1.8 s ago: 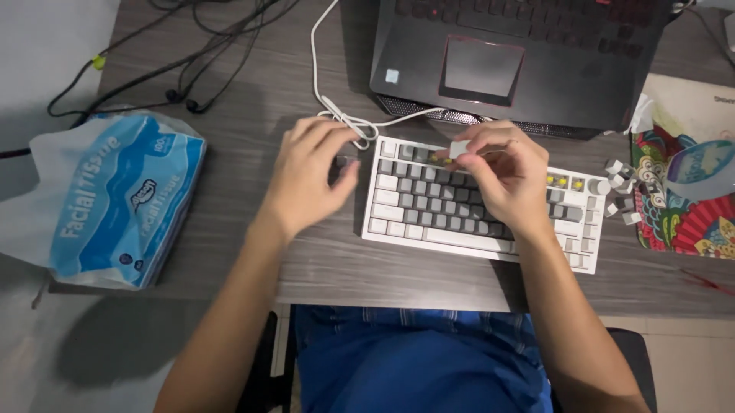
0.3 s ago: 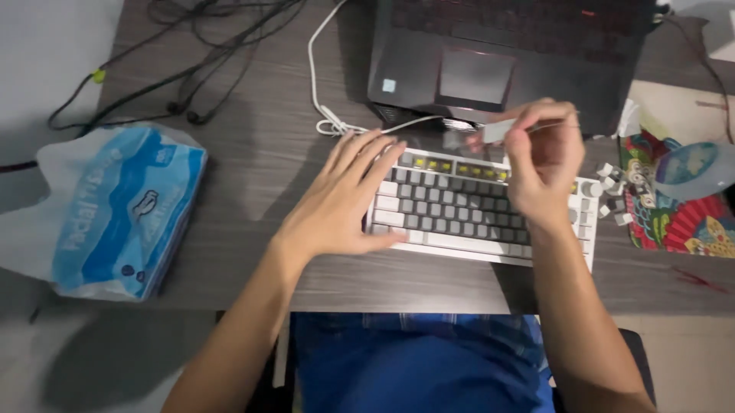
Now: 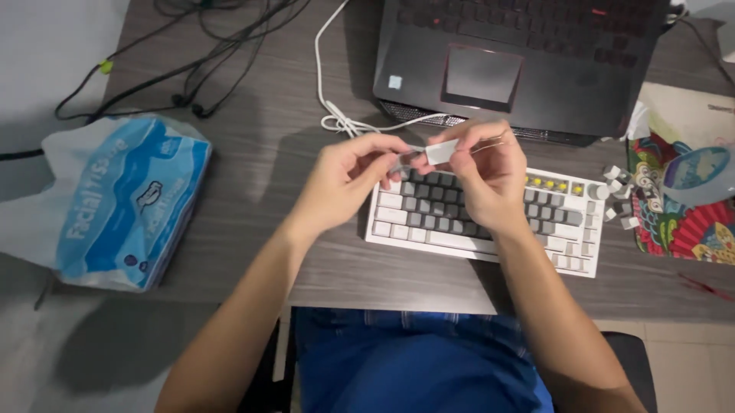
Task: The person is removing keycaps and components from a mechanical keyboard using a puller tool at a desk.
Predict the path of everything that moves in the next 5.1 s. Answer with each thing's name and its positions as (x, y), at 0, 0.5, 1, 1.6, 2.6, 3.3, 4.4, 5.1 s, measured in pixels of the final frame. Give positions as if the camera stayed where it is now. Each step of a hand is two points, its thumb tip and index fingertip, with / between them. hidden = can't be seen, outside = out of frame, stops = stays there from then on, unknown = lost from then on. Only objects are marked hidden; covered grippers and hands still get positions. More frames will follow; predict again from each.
white wire keycap puller: (442, 151) (453, 145) (445, 156) (432, 153) (409, 162) (434, 146) (418, 146) (399, 135)
dark grey keycap: (411, 158) (411, 158) (411, 158) (411, 158) (375, 161) hidden hidden hidden
left hand: (393, 160)/(407, 150) (375, 164)/(372, 153) (386, 182)/(383, 141) (403, 258)/(400, 143) (375, 166)/(373, 154) (390, 194)/(380, 140) (387, 259)/(389, 134) (387, 254)/(387, 137)
right hand: (458, 151)/(464, 143) (459, 148)/(464, 143) (447, 157)/(456, 152) (426, 156)/(431, 150) (421, 167)/(427, 161) (437, 146)/(442, 142) (419, 145)/(425, 141) (390, 137)/(399, 133)

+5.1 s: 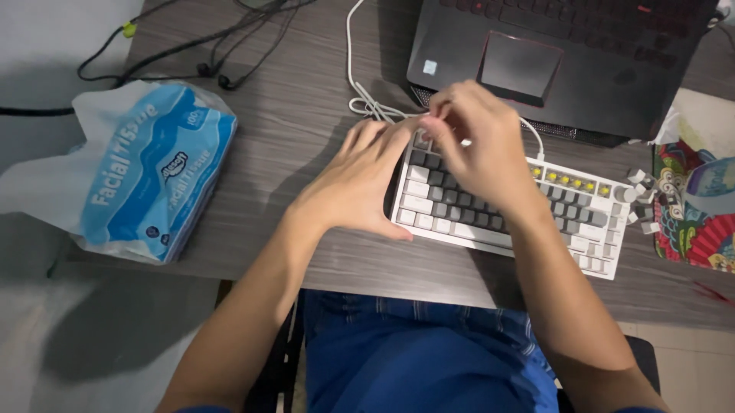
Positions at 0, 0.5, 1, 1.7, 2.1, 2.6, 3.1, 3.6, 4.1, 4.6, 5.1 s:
white wire keycap puller: (434, 117) (463, 113) (465, 126) (453, 151) (446, 149) (433, 137) (452, 135) (493, 139) (470, 157) (450, 151) (483, 130)
white keycap: (421, 140) (420, 124) (391, 130) hidden hidden hidden hidden hidden hidden hidden hidden
grey keycap: (417, 157) (417, 157) (417, 157) (417, 157) (417, 157) (417, 157) (405, 139) (389, 143) hidden hidden hidden
grey keycap: (433, 161) (433, 161) (433, 161) (433, 161) (433, 161) (433, 161) (433, 161) (433, 161) (433, 161) (434, 153) (435, 144)
left hand: (405, 240)/(417, 119) (402, 150)/(398, 92) (390, 138)/(406, 124) (414, 215)/(415, 120) (405, 235)/(419, 120) (407, 235)/(408, 133) (398, 146)/(412, 112) (393, 147)/(399, 141) (415, 219)/(418, 127) (410, 241)/(425, 125) (426, 195)/(418, 115)
right hand: (424, 119)/(433, 115) (473, 103)/(485, 102) (480, 126)/(486, 122) (453, 155)/(461, 151) (446, 153)/(452, 150) (418, 142)/(429, 132) (465, 135)/(473, 136) (507, 139)/(512, 137) (473, 159)/(482, 157) (434, 156)/(446, 152) (498, 119)/(506, 120)

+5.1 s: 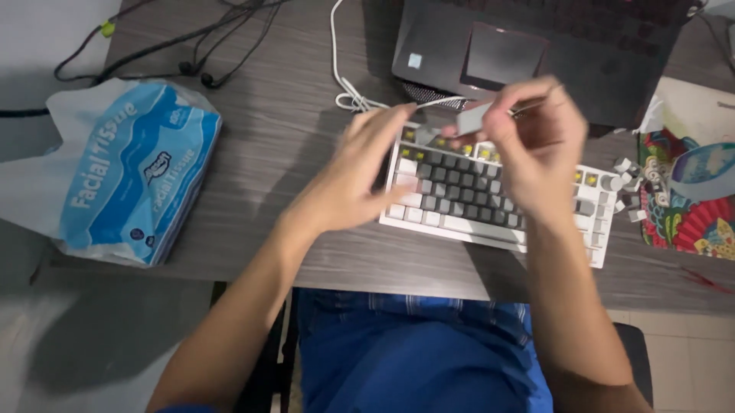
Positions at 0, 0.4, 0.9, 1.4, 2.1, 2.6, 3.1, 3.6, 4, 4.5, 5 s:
white wire keycap puller: (473, 119) (429, 127) (421, 135) (459, 125) (489, 156) (463, 153) (509, 132) (409, 129) (389, 135) (397, 131) (473, 119)
grey keycap: (425, 135) (390, 139) (386, 144) (374, 137) hidden hidden hidden hidden hidden hidden hidden
grey keycap: (440, 157) (440, 157) (440, 157) (440, 157) (440, 157) (440, 157) (474, 139) (376, 149) hidden hidden hidden
left hand: (419, 188)/(408, 107) (382, 136)/(397, 128) (387, 146)/(399, 146) (374, 131)/(383, 125) (415, 242)/(423, 126) (408, 236)/(419, 124) (407, 236)/(413, 125) (362, 181)/(383, 151) (365, 177)/(377, 160) (373, 174)/(362, 168) (392, 161)/(404, 116)
right hand: (488, 108)/(496, 109) (448, 119)/(453, 115) (441, 127)/(443, 121) (484, 109)/(484, 100) (492, 157)/(509, 149) (455, 157)/(463, 147) (498, 120)/(505, 121) (430, 110)/(428, 103) (405, 115)/(403, 111) (417, 101)/(411, 101) (490, 102)/(495, 97)

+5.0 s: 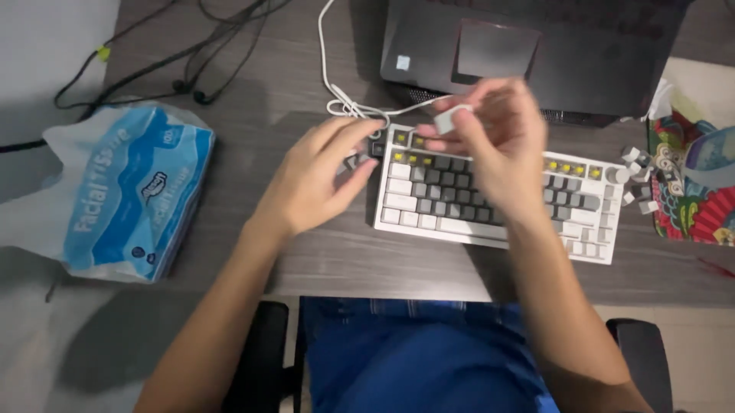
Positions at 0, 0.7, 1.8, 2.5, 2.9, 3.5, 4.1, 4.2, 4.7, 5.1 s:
white wire keycap puller: (450, 119) (487, 151) (486, 151) (493, 155) (468, 155) (468, 135) (524, 137) (516, 151) (506, 158) (479, 158)
grey keycap: (442, 162) (442, 162) (442, 162) (442, 162) (442, 162) (411, 138) (335, 134) hidden hidden hidden
left hand: (372, 167)/(380, 121) (434, 202)/(439, 142) (433, 198)/(439, 144) (430, 198)/(438, 144) (431, 201)/(438, 143) (407, 150)/(412, 109) (351, 141)/(349, 130) (352, 145)/(351, 126) (413, 242)/(427, 135) (408, 236)/(424, 131)
right hand: (464, 101)/(470, 96) (484, 154)/(508, 144) (484, 155)/(502, 144) (491, 157)/(511, 148) (466, 155)/(483, 147) (476, 130)/(491, 120) (528, 136)/(544, 131) (524, 148)/(542, 143) (505, 161)/(523, 151) (471, 161)/(485, 151)

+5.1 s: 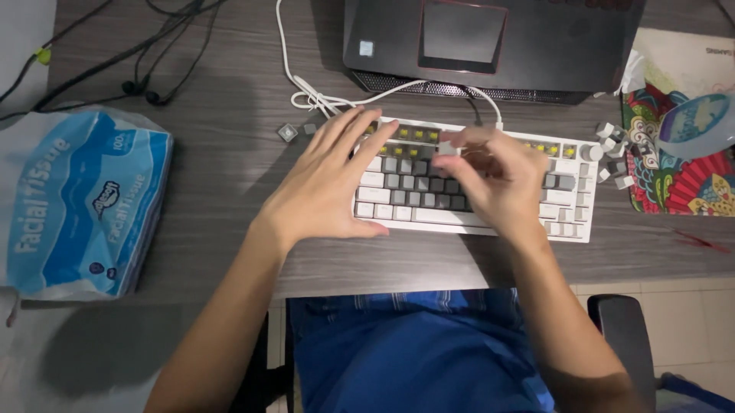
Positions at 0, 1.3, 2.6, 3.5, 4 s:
white wire keycap puller: (449, 148) (504, 140) (510, 134) (488, 143) (477, 142)
left hand: (382, 232)/(390, 122) (406, 216)/(418, 135) (400, 231)/(414, 132) stops
right hand: (441, 152)/(455, 140) (509, 134)/(527, 130) (511, 129)/(527, 124) (486, 146)/(501, 138) (464, 147)/(477, 134)

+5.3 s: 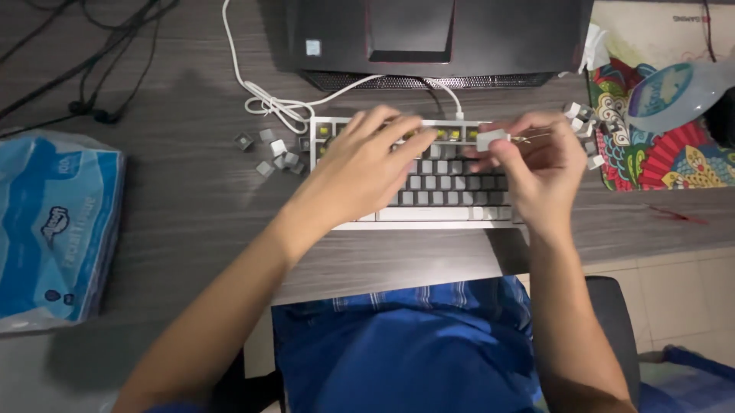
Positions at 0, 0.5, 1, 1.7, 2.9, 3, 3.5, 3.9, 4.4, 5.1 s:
white wire keycap puller: (491, 140) (487, 142) (458, 142) (453, 132) (473, 138) (473, 138) (528, 136) (512, 140) (493, 140) (539, 137)
left hand: (409, 167)/(430, 133) (400, 150)/(416, 134) (402, 186)/(408, 138) (401, 195)/(406, 151) (421, 212)/(428, 137) (421, 211)/(428, 136) (442, 209)/(471, 143) (446, 199)/(460, 129) (440, 235)/(452, 131) (425, 235)/(455, 133)
right hand: (497, 136)/(514, 128) (491, 142)/(508, 132) (447, 144)/(464, 133) (465, 125)/(476, 111) (458, 143)/(477, 127) (458, 145)/(476, 126) (538, 127)/(555, 120) (519, 137)/(533, 129) (483, 141)/(501, 129) (548, 130)/(562, 123)

